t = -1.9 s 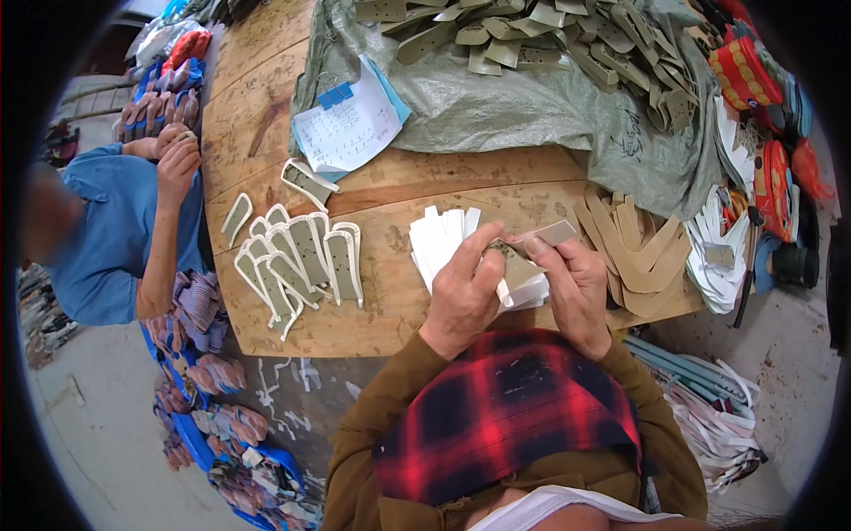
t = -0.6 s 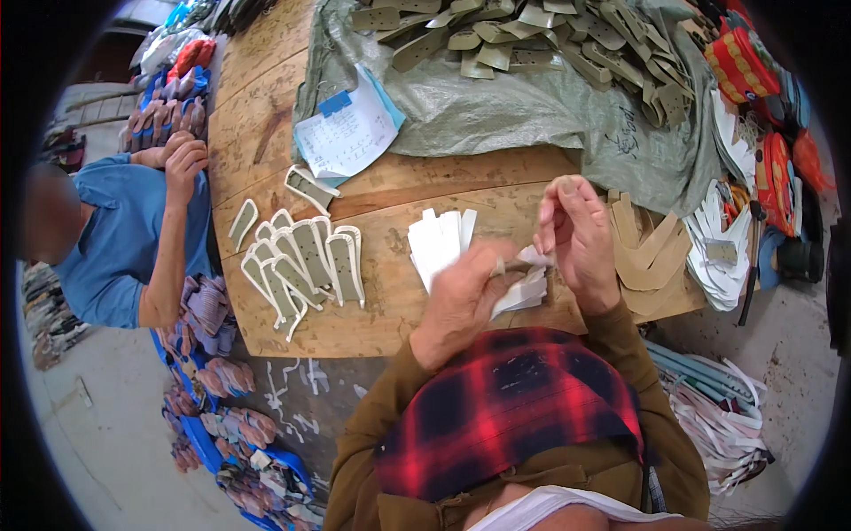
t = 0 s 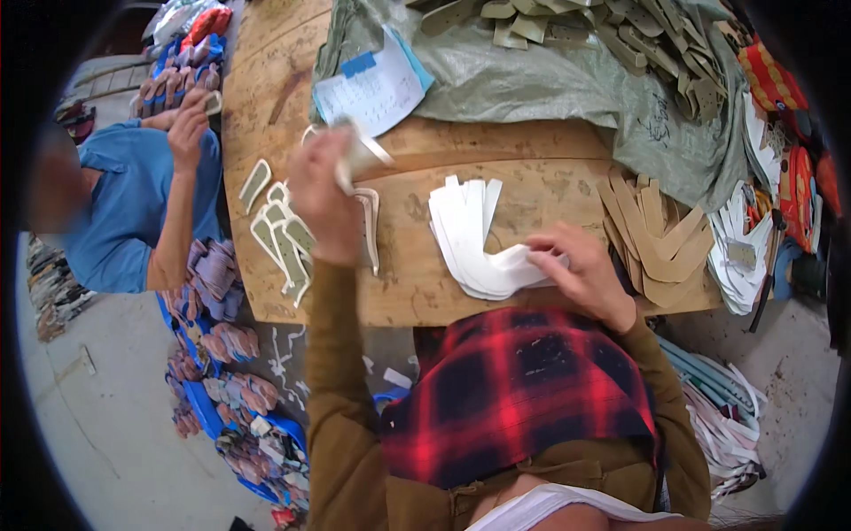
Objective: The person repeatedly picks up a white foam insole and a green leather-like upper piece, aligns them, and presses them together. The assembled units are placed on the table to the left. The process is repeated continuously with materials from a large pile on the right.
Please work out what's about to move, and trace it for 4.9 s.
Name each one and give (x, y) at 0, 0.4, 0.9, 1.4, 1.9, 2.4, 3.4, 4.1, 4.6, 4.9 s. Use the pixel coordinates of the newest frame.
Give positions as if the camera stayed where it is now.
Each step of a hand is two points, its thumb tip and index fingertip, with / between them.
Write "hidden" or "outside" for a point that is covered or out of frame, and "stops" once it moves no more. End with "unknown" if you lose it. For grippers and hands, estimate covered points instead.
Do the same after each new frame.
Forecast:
green piece with white foam edging: (362, 149) (265, 115) stops
white U-shaped foam strip: (476, 263) (482, 265) (494, 216) (484, 205) (498, 183) (518, 193) (494, 179) (582, 206) (578, 201) (585, 196)
green leather-like piece: hidden hidden hidden (701, 106) (538, 236) (549, 212) (559, 194) (543, 254) (528, 235) (525, 227)
left hand: (340, 147)/(344, 135) (365, 163)/(359, 140) (497, 246)/(499, 249) (457, 196)/(473, 176) (465, 172)/(494, 154) (486, 180)/(515, 163) (497, 196)/(527, 178) (507, 235)/(510, 213) (497, 243)/(513, 215) (504, 241)/(515, 208)
right hand: (539, 257)/(535, 243) (514, 278)/(517, 268) (526, 259)/(528, 247) (705, 119)/(715, 111) (588, 235)/(579, 214) (534, 243)/(544, 197) (547, 219)/(548, 179) (557, 264)/(559, 243) (544, 251)/(547, 233) (544, 244)/(546, 228)

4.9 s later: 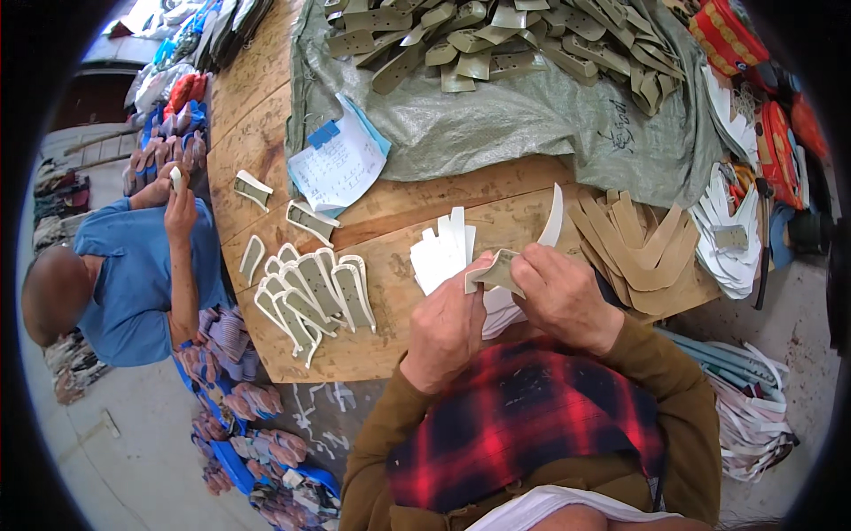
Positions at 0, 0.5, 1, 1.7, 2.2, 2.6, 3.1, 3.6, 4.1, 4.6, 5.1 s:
white U-shaped foam strip: (549, 232) (543, 228) (486, 250) (490, 270) (519, 234) (537, 243) (538, 244) (518, 240) (509, 292) (495, 319) (272, 180)
green leather-like piece: (497, 272) (492, 269) (507, 283) (513, 273) (496, 295) (511, 279) (521, 260) (500, 252) (508, 279) (491, 293) (273, 183)
left hand: (480, 289)/(484, 258) (467, 277)/(471, 259) (485, 258)/(486, 265) (511, 295)/(511, 280) (489, 292)/(478, 286) (488, 278)/(483, 276) (493, 263)/(490, 258) (507, 274)/(503, 251) (506, 285)/(517, 274) (470, 302)/(507, 330) (272, 203)/(271, 195)
right hand: (520, 283)/(518, 269) (512, 287)/(508, 268) (507, 314)/(491, 271) (521, 301)/(514, 272) (518, 248)/(504, 251) (521, 255)/(507, 244) (549, 246)/(519, 243) (521, 261)/(507, 251) (526, 223)/(522, 248) (504, 232)/(493, 227) (496, 296)/(498, 281)

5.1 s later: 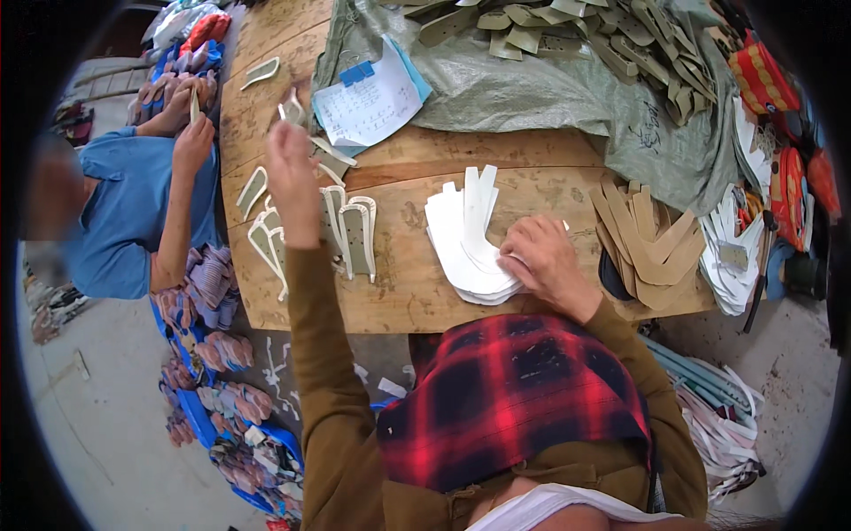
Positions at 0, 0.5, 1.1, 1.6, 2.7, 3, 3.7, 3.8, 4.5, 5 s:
white U-shaped foam strip: (481, 247) (512, 198) (513, 236) (501, 230) (491, 232) (484, 236) (500, 239) (511, 243) (496, 228) (498, 221)
green leather-like piece: hidden hidden hidden hidden (648, 32) (654, 29) (618, 160) (625, 182) (561, 231) (558, 238)
left hand: (292, 128)/(290, 123) (492, 268)/(484, 248) (496, 217)/(520, 215) (470, 208)/(494, 205) (461, 212)/(485, 211) (452, 216)/(477, 214) (473, 223)/(507, 211) (485, 224)/(518, 215) (499, 231)/(534, 221) (504, 232)/(538, 224)
right hand: (506, 262)/(511, 247) (530, 223)/(529, 214) (719, 57)/(715, 53) (613, 72)/(615, 53) (657, 39)/(674, 62) (648, 47)/(670, 40) (627, 169)/(622, 145) (628, 195)/(617, 165) (551, 252)/(547, 219) (546, 258)/(547, 224)

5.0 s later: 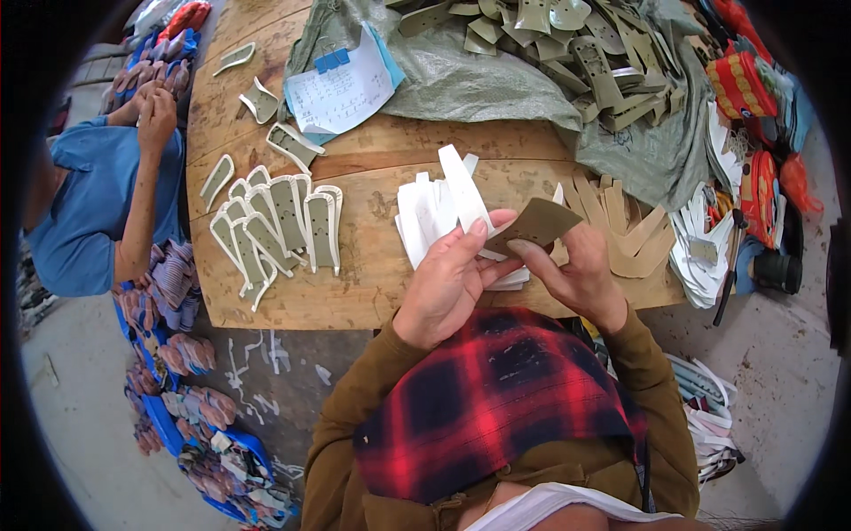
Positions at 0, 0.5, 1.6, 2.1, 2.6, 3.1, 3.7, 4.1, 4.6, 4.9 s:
white U-shaped foam strip: (471, 210) (504, 241) (475, 241) (477, 288) (489, 219) (503, 194) (519, 214) (516, 218) (459, 210) (495, 257)
green leather-like piece: (532, 227) (511, 273) (498, 258) (504, 252) (508, 237) (473, 260) (493, 243) (501, 235) (479, 207) (495, 253)
left hand: (476, 220)/(511, 213) (469, 244)/(463, 233) (490, 253)/(502, 230) (508, 199)/(510, 215) (494, 250)/(491, 240) (480, 247)/(479, 229) (478, 233)/(477, 230) (481, 231)/(481, 222) (485, 218)/(486, 203) (511, 250)/(519, 241)
right hand: (520, 247)/(521, 213) (522, 274)/(519, 254) (505, 273)/(502, 239) (504, 275)/(496, 241) (503, 267)/(501, 229) (517, 227)/(499, 230) (515, 217)/(500, 201) (532, 219)/(511, 212) (571, 182)/(548, 168) (520, 210)/(515, 223)

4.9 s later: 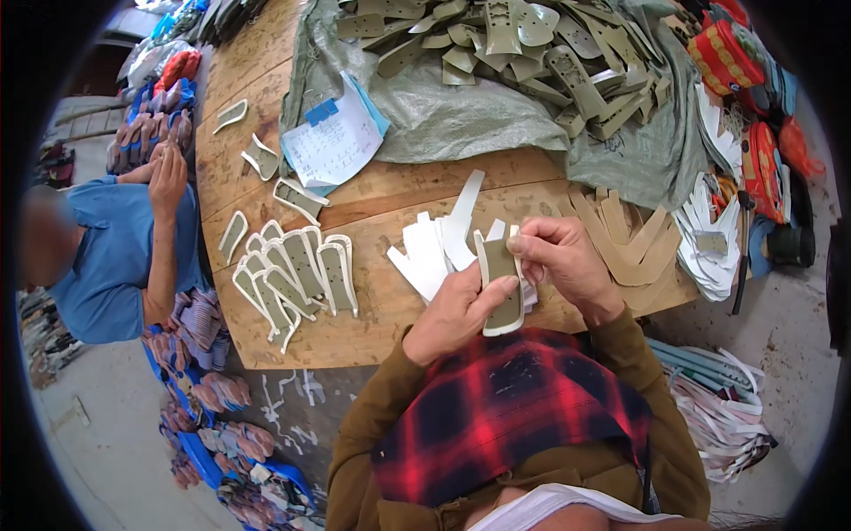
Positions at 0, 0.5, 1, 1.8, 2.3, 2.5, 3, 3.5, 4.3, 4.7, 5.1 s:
white U-shaped foam strip: (500, 285) (279, 183) (253, 193) stops
green leather-like piece: (500, 281) (283, 183) (253, 193) stops
white U-shaped foam strip: (460, 226) (453, 263) (490, 239) (417, 250) (410, 246) (417, 241) (455, 241) (461, 239) (458, 226) (536, 227) (547, 225)
green leather-like piece: hidden hidden hidden (572, 100) (543, 125) (605, 118) (532, 227) (542, 231) (545, 243) (516, 276) (509, 268)
left hand: (510, 281)/(519, 270) (274, 185)/(268, 179) (477, 248)/(487, 246) (386, 227)/(411, 211) (381, 227)/(410, 205) (385, 220)/(421, 197) (456, 221)/(494, 204) (467, 222)/(507, 209) (473, 227)/(510, 214) (482, 259)/(483, 243) (480, 273)/(484, 257)
right hand: (514, 242)/(512, 254) (486, 262)/(491, 246) (504, 269)/(510, 258) (611, 111)/(602, 99) (544, 136)/(545, 125) (586, 140)/(586, 128) (524, 251)/(514, 218) (533, 253)/(528, 222) (530, 261)/(530, 234) (533, 284)/(527, 264) (523, 278)/(521, 260)

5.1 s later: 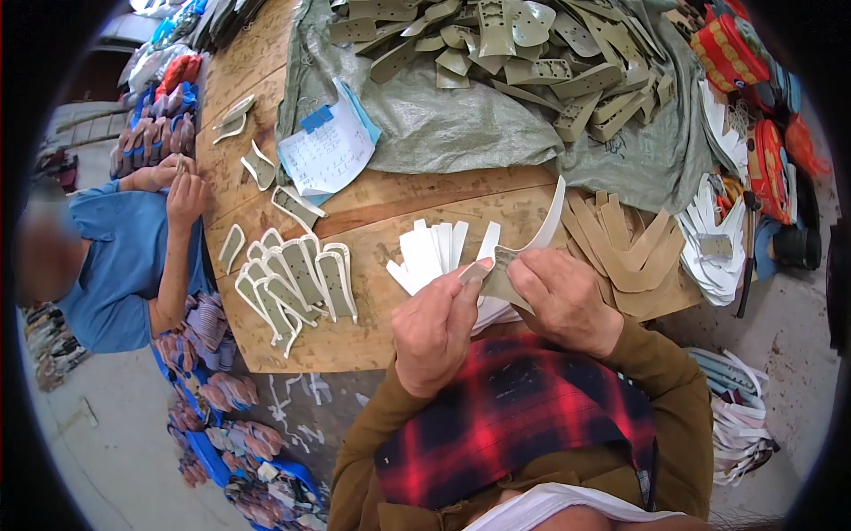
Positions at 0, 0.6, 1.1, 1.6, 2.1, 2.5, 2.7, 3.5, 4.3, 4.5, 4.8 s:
white U-shaped foam strip: (532, 244) (539, 235) (480, 249) (481, 255) (463, 231) (498, 240) (506, 242) (486, 256) (476, 273) (472, 276) (458, 279)
green leather-like piece: (503, 279) (491, 270) (500, 279) (503, 273) (460, 293) (465, 301) (479, 287) (481, 265) (468, 279) (472, 278) (459, 282)
left hand: (472, 285)/(476, 269) (462, 282)/(469, 258) (476, 273)/(481, 267) (482, 282)/(485, 287) (462, 280)/(455, 257) (464, 295)/(454, 287) (475, 285)/(466, 278) (464, 262)/(461, 260) (460, 271)/(464, 256) (458, 283)/(472, 272) (447, 289)/(463, 282)
right hand: (518, 287)/(515, 270) (509, 283)/(509, 263) (502, 312)/(484, 272) (505, 302)/(499, 277) (502, 287)/(513, 212) (495, 253)/(480, 249) (498, 255)/(485, 247) (591, 245)/(557, 214) (551, 197)/(534, 218) (519, 233)/(500, 253) (513, 246)/(501, 259)

